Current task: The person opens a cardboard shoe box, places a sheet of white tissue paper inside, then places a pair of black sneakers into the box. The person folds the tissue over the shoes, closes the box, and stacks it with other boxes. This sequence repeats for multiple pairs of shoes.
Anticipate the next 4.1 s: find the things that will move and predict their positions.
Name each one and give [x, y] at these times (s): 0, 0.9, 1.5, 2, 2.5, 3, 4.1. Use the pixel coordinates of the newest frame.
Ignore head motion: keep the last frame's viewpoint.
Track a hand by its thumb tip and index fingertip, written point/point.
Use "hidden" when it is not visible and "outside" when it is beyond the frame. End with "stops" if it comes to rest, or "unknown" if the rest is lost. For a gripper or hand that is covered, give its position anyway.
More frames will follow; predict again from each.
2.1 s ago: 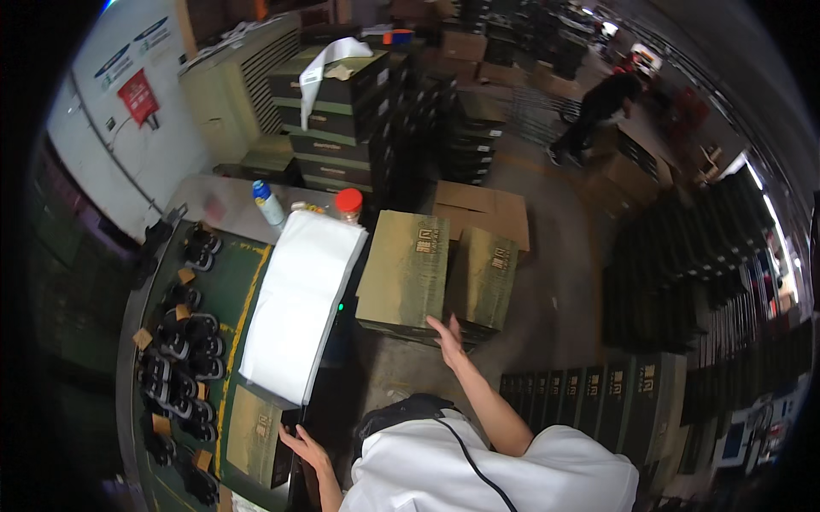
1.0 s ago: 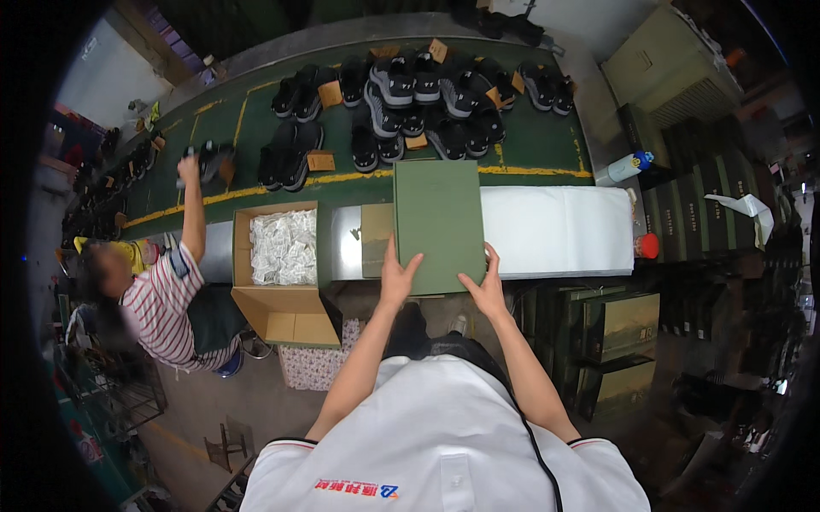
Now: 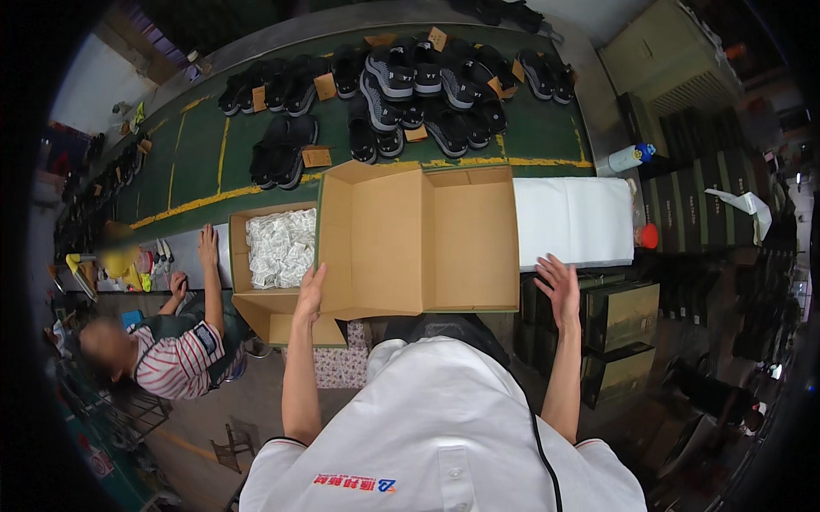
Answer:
white tissue paper sheet: [573, 221] [561, 220] [560, 219] [585, 221] [567, 231] [426, 222] [412, 242]
left hand: [324, 264]/[330, 261] [413, 265]/[383, 235] [431, 247]/[409, 220] [543, 240]/[539, 231] [534, 238]/[541, 209] [293, 246]/[285, 206] [421, 265]/[398, 227]
right hand: [567, 266]/[550, 255] [516, 239]/[523, 232] [519, 241]/[517, 243] [540, 244]/[539, 241] [565, 265]/[568, 265] [544, 259]/[547, 252] [556, 210]/[563, 201]

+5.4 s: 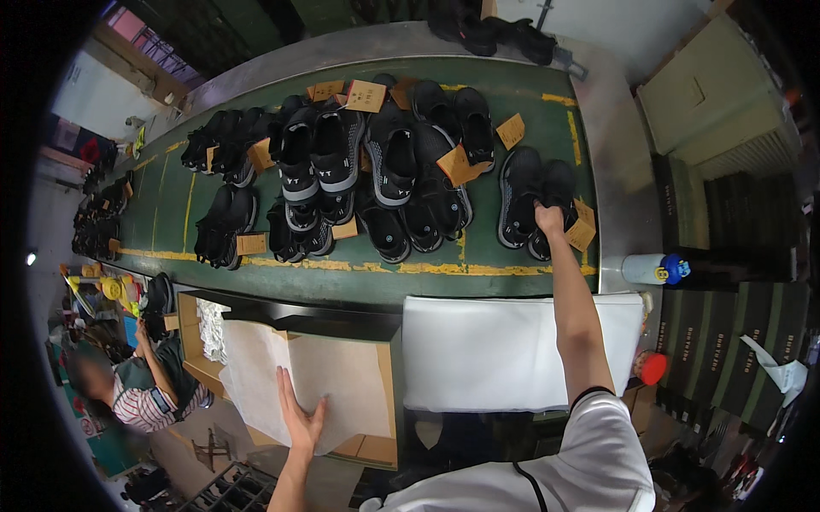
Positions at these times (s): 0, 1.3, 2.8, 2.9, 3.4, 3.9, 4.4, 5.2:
green cardboard shoe box: [336, 390] [317, 388] stops
white tissue paper sheet: [307, 384] [258, 392] [270, 374] [249, 381] [413, 382] [314, 395] stops
black sneaker with gray sole: [518, 196] [333, 400] [345, 385] [345, 385] [345, 385] hidden hidden hidden
black sneaker with brown tag: [555, 205] [457, 476] [480, 483] [480, 494] outside [369, 491] [244, 449] [271, 473]
left hand: [323, 405]/[286, 372] [333, 410]/[303, 391] [235, 394]/[237, 398] [279, 441]/[280, 443] [475, 456]/[487, 440] [364, 489]/[397, 476] [275, 484]/[267, 436] outside/[269, 436]
right hand: [535, 199]/[550, 208] [433, 480]/[469, 456] [475, 492]/[499, 476] [477, 498]/[500, 482] outside outside/[396, 509] [255, 493]/[241, 440] outside/[271, 494]

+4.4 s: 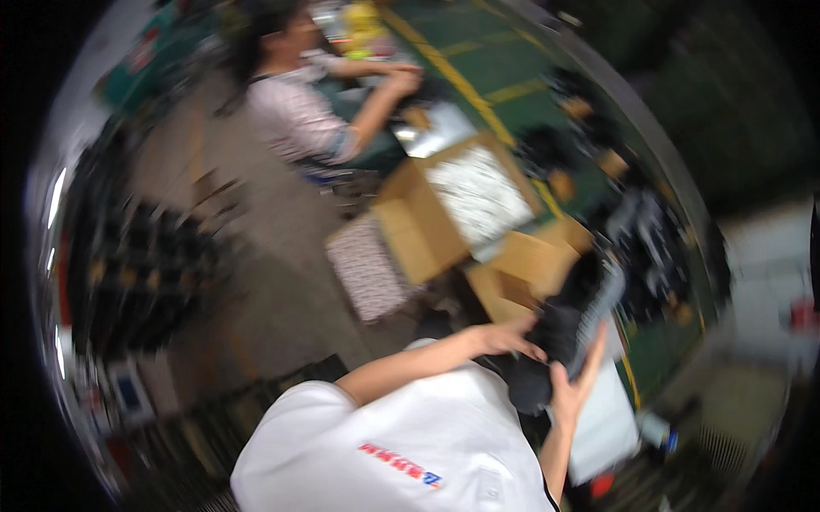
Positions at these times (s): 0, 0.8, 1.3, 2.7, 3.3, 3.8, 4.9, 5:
white tissue paper sheet: [590, 334] [590, 334] [590, 334] [555, 359] [573, 367] [575, 346] [588, 369] [588, 369]
black sneaker with brown tag: [568, 326] [600, 362] [617, 414] [577, 359] stops
left hand: [541, 365]/[565, 330] [541, 405]/[582, 335] [560, 387]/[614, 322] [543, 323]/[556, 279] [452, 312]/[450, 282] [462, 233]/[458, 211] [530, 331]/[531, 326] [535, 347]/[537, 337]
right hand: [549, 365]/[602, 328] [550, 401]/[618, 378] [587, 439]/[607, 416] [563, 392]/[561, 384] [561, 350]/[592, 344] [554, 330]/[594, 327] [535, 417]/[537, 411] [536, 420]/[541, 415]

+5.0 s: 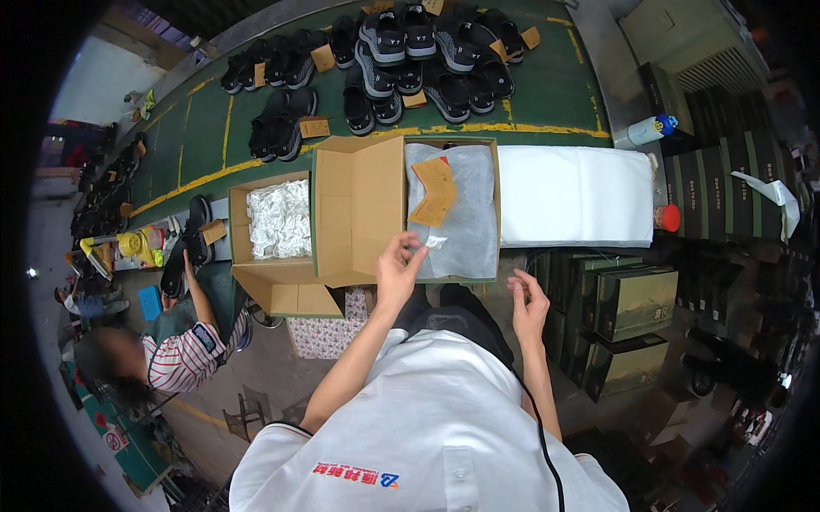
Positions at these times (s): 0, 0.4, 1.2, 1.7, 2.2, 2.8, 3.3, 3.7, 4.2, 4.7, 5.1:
green cardboard shoe box: [413, 211] [413, 211] [401, 203] [440, 216] [416, 204] [419, 225] [465, 309] [460, 422] [415, 455] [424, 441] [425, 448]
green cardboard shoe box: hidden hidden hidden [408, 213] [408, 213] [421, 162] [560, 316] [496, 472] [426, 487] [427, 458] [424, 456]
left hand: [421, 252]/[414, 243] [429, 224]/[431, 213] [318, 278]/[344, 261] [409, 263]/[394, 260] [356, 210]/[342, 209] [344, 220]/[360, 230] [420, 191]/[423, 206] [526, 362]/[507, 356] [470, 443]/[455, 433] [470, 432]/[462, 420] [431, 457]/[446, 464]
right hand: [515, 283]/[514, 273] [460, 216]/[475, 184] [465, 253]/[504, 208] [520, 180]/[522, 163] [474, 234]/[493, 221] [493, 199]/[475, 201] [531, 372]/[531, 344] [422, 453]/[431, 437] [359, 444]/[370, 440] [382, 430]/[389, 420] [389, 432]/[393, 420]

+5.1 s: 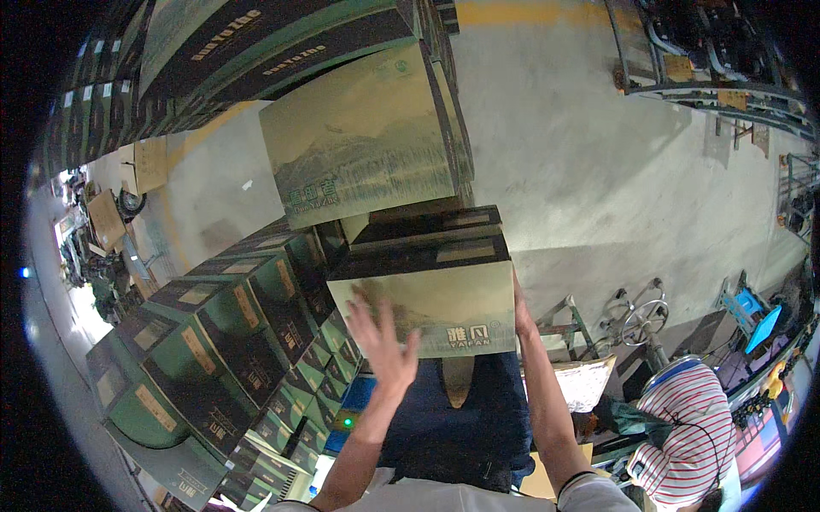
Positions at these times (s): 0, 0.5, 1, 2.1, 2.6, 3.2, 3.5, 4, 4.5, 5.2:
green cardboard shoe box: [425, 301] [409, 279] [411, 273] [363, 214] hidden hidden hidden hidden hidden hidden
green cardboard shoe box: [429, 224] [460, 228] [459, 225] [433, 285] hidden hidden hidden hidden hidden hidden
green cardboard shoe box: [280, 451] [280, 451] [280, 451] [280, 451] [280, 451] [284, 434] [294, 438] outside [453, 510] [453, 500]
left hand: [406, 325]/[366, 298] [390, 304]/[346, 272] [379, 292]/[336, 258] [449, 278]/[455, 242] [473, 397]/[485, 380] [447, 462]/[457, 450] [448, 463]/[458, 451] [445, 504]/[447, 496] [457, 502]/[482, 493] [511, 501]/[510, 492]
right hand: [511, 273]/[504, 258] [465, 257]/[471, 241] [450, 250]/[464, 233] [377, 470]/[379, 462] [306, 445]/[304, 430] [291, 431]/[291, 406] [300, 434]/[302, 413] [384, 506]/[366, 503] [437, 503]/[423, 498] [388, 493]/[389, 484]

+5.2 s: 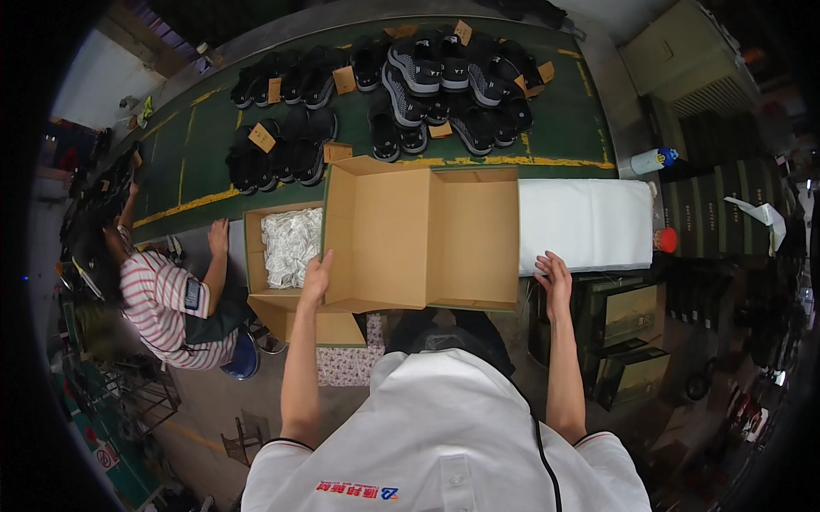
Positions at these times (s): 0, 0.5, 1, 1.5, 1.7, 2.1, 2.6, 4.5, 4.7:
white tissue paper sheet: [584, 224] [584, 224] [578, 223] [589, 225] [566, 236] [445, 238] [394, 249] stops
black sneaker with gray sole: [416, 67] [416, 67] [416, 67] [416, 67] [416, 67] [416, 67] [416, 67] [445, 238] [445, 232]
black sneaker with gray sole: [454, 64] [454, 64] [454, 64] [454, 64] [454, 64] [454, 64] [454, 64] [590, 269] [595, 287]
left hand: [334, 249]/[343, 255] [356, 258]/[345, 251] [347, 290]/[332, 274] [534, 253]/[532, 242] [495, 247]/[486, 227] [340, 280]/[320, 236] [298, 283]/[281, 242] [454, 250]/[430, 241] [452, 241]/[422, 228]
right hand: [542, 263]/[539, 256] [505, 258]/[505, 246] [515, 240]/[522, 234] [533, 257]/[532, 247] [563, 270]/[576, 270] [548, 265]/[547, 265] [525, 228]/[536, 215] [573, 285]/[585, 261] [583, 300]/[596, 280]

